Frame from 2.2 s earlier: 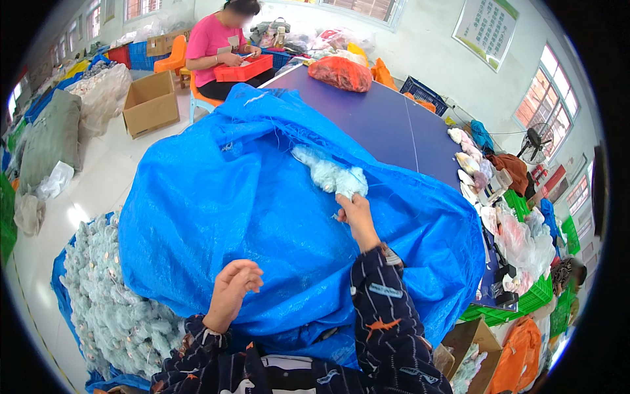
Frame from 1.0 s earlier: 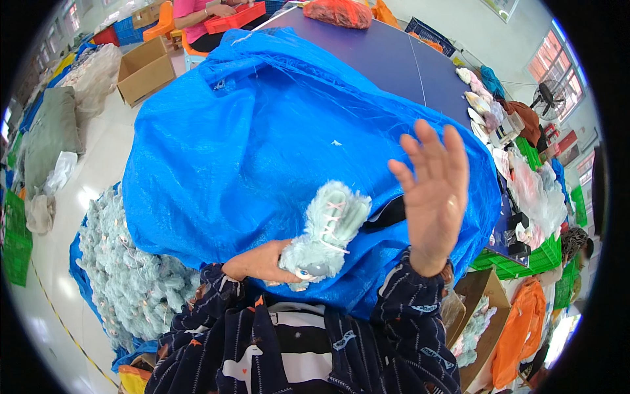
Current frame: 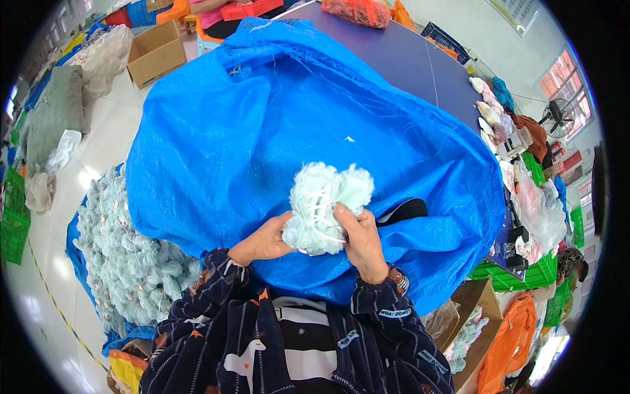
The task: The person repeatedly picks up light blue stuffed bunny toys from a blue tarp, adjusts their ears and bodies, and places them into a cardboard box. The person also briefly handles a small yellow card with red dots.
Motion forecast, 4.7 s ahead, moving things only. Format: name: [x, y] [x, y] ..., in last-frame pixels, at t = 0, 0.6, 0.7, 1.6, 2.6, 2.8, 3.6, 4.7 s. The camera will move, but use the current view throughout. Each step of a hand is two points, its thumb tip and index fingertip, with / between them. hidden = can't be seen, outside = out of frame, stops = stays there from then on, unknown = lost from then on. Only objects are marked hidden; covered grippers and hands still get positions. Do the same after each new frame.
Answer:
light blue stuffed bunny: [323, 215] [305, 194] [302, 192] [311, 207] [304, 199] [298, 198] [301, 203] [301, 159]
left hand: [305, 247]/[310, 218] [301, 234]/[304, 202] [301, 234]/[304, 201] [310, 225]/[313, 204] [293, 200]/[297, 185] [300, 198]/[301, 176] [227, 174]/[237, 155] [311, 213]/[314, 200]
right hand: [338, 208]/[327, 200] [341, 218]/[340, 212] [335, 224]/[335, 217] [319, 212]/[321, 201] [299, 231]/[316, 203] [295, 232]/[309, 203] [304, 234]/[307, 217] [326, 220]/[335, 210]

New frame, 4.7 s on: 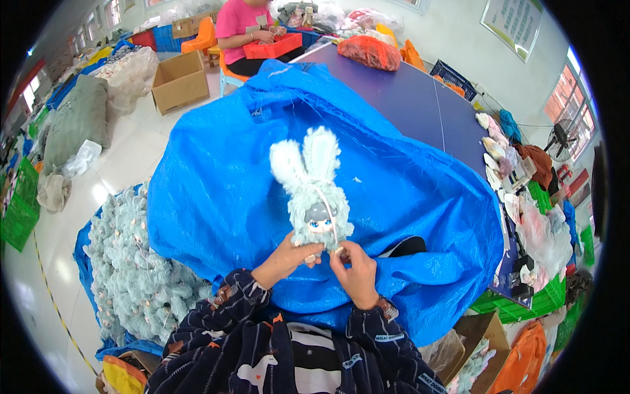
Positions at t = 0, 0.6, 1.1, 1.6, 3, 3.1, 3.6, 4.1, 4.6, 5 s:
light blue stuffed bunny: [315, 197] [307, 200] [101, 229] hidden hidden hidden hidden hidden hidden hidden
large empty blue tarp sack: [307, 177] [307, 177] [307, 177] [307, 177] [312, 199] [310, 198] [273, 198] [332, 146] [348, 136] [336, 146]
black and white flat pad: hidden hidden [401, 248] [459, 270] hidden hidden hidden hidden hidden hidden
left hand: [321, 246]/[325, 235] [316, 240]/[319, 228] [106, 239]/[104, 230] [145, 249]/[147, 249] [240, 267]/[245, 258] [256, 272]/[262, 261] [243, 322]/[253, 322] [241, 311]/[232, 293] [251, 231]/[266, 231] [211, 157]/[220, 138]
right hand: [335, 253]/[344, 244] [334, 257]/[343, 251] [411, 250]/[426, 235] [455, 285]/[462, 282] [354, 309]/[349, 287] [340, 307]/[336, 284] [315, 225]/[314, 191] [452, 131]/[463, 111] [307, 283]/[310, 264] [441, 164]/[451, 145]

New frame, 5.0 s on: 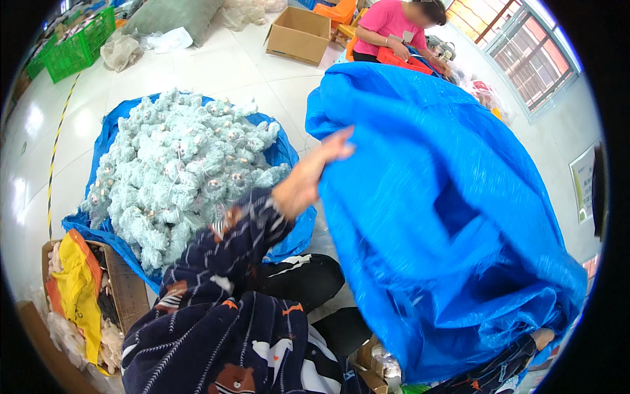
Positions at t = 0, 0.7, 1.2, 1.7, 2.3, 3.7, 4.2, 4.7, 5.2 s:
large empty blue tarp sack: [443, 212] [447, 154] [432, 147] [439, 235] stops
blue tarp sack full of plush bunnies: [182, 172] [182, 172] [182, 172] [197, 188] [197, 179] [191, 178] [187, 182] [216, 185] [245, 147]
clear plastic bag: [344, 277] [344, 277] [344, 277] [344, 277] [344, 277] [351, 290] [357, 299] [357, 266] hidden
left hand: [355, 147]/[361, 130] [462, 180]/[471, 183] [299, 262]/[291, 252] [269, 265]/[269, 245] [196, 183]/[202, 189] [222, 203]/[226, 204] [225, 213]/[228, 210] [281, 238]/[272, 239] [294, 261]/[288, 255]
right hand: [491, 274]/[504, 265] [446, 227]/[459, 225] [439, 223]/[446, 221] [449, 315]/[453, 306] [373, 329]/[376, 323] [397, 306]/[403, 303] [405, 314]/[408, 313] [401, 326]/[409, 324] [333, 324]/[335, 322]

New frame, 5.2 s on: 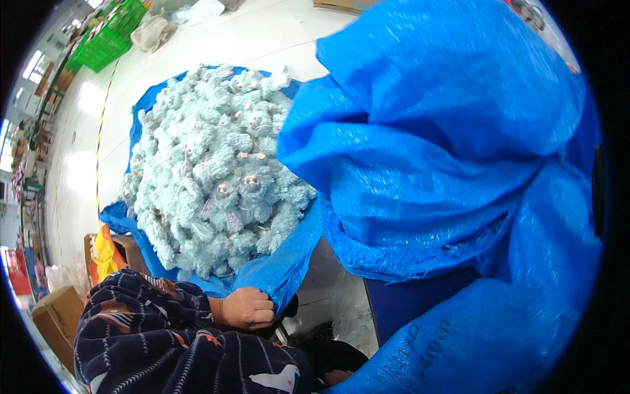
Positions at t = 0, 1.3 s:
blue tarp sack full of plush bunnies: [217, 177] [100, 109]
left hand: [272, 322]/[263, 317] [155, 291]/[163, 309]
right hand: [314, 373]/[317, 371] [263, 228]/[270, 202]

